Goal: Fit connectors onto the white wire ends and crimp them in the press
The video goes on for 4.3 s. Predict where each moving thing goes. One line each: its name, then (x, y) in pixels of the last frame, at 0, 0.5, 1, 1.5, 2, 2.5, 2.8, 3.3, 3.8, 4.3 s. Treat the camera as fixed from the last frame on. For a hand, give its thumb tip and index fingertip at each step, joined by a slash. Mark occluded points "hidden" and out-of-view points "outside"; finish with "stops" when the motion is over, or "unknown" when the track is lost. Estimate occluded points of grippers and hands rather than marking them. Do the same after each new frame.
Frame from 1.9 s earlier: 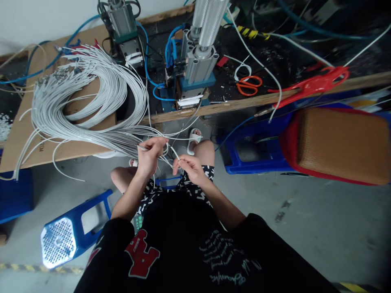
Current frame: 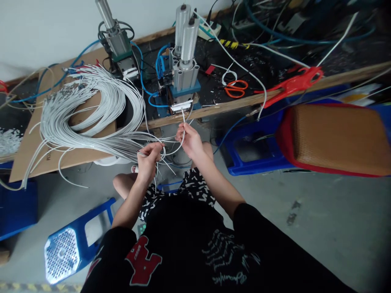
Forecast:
right hand: (182, 121)/(180, 126) (179, 117)/(178, 121) (179, 115)/(179, 119) stops

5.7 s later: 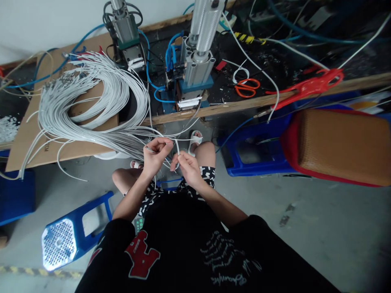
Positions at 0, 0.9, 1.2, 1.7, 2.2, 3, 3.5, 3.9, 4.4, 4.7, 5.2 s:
left hand: (173, 144)/(171, 144) (183, 157)/(186, 144) (187, 156)/(189, 154) (187, 156)/(190, 160) (185, 155)/(187, 154) (186, 152)/(189, 152) (186, 151)/(186, 160) (185, 151)/(179, 163) (184, 152)/(177, 163) (184, 152)/(183, 159) (183, 151)/(184, 155)
right hand: (179, 155)/(173, 162) (187, 150)/(183, 150) (185, 153)/(183, 154) (187, 151)/(184, 151) (187, 150)/(186, 151) (188, 148)/(186, 149) (187, 147)/(185, 149) (186, 148)/(184, 149) stops

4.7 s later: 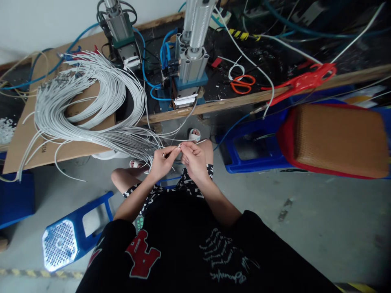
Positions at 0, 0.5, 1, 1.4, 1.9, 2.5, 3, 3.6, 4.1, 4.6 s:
left hand: (181, 149)/(181, 156) (180, 149)/(182, 152) (178, 147)/(180, 155) (179, 149)/(182, 148) (176, 147)/(175, 160) (167, 144)/(173, 139) (171, 151)/(174, 147) (171, 154)/(173, 149) (173, 151)/(173, 149) (171, 151)/(170, 152)
right hand: (181, 144)/(181, 147) (180, 144)/(180, 146) (178, 144)/(178, 146) (179, 144)/(177, 146) (177, 147)/(174, 147) (178, 145)/(176, 150) (174, 148)/(172, 153) (174, 149)/(172, 155) (173, 151)/(172, 154) (170, 155)/(168, 158)

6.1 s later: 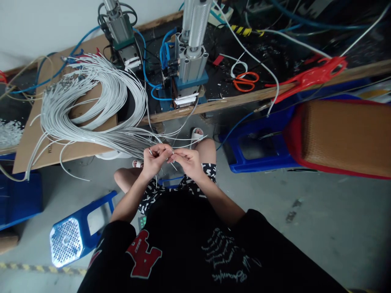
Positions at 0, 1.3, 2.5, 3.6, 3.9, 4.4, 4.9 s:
white wire: (172, 153) (173, 151) (174, 150) (174, 150) (175, 151) (178, 148) (187, 125)
right hand: (170, 156)/(168, 159) (172, 154)/(169, 157) (172, 153)/(170, 154) (174, 152)/(170, 152) (174, 151)/(171, 155) (178, 145)/(175, 148) (187, 116)/(182, 121)

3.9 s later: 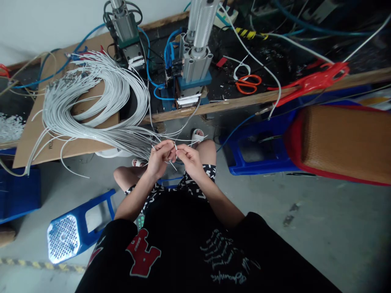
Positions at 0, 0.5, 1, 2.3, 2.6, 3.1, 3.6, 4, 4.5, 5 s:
white wire: (177, 151) (180, 148) (189, 125) (187, 122) stops
left hand: (175, 143)/(175, 146) (173, 144)/(172, 148) (180, 150)/(179, 152) (179, 150)/(178, 154) (178, 149)/(177, 153) stops
right hand: (175, 150)/(172, 154) (180, 144)/(176, 148) (189, 116)/(184, 121) (188, 100)/(182, 109) (189, 98)/(182, 108) stops

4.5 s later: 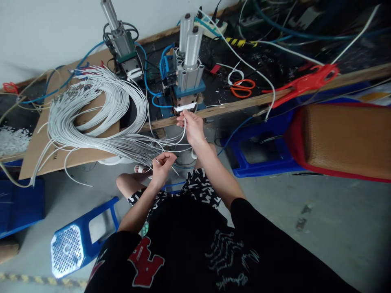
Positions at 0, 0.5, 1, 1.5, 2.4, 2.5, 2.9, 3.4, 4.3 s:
white wire: (185, 127) (185, 127) (184, 137) (177, 156) (174, 155) (174, 155) (175, 153) (183, 156) hidden
left hand: (175, 155)/(175, 159) (175, 155)/(175, 159) (171, 151)/(171, 155) (179, 149)/(179, 146) (173, 148)/(173, 148) (172, 148)/(173, 149) (174, 148)/(174, 149) (179, 158)/(178, 161) (187, 174)/(187, 173)
right hand: (183, 105)/(180, 115) (184, 104)/(180, 115) (183, 132)/(180, 137) (176, 156)/(175, 161) (173, 156)/(173, 161) (173, 156)/(172, 161) (175, 154)/(175, 158) (195, 154)/(199, 159) (177, 166)/(176, 166)

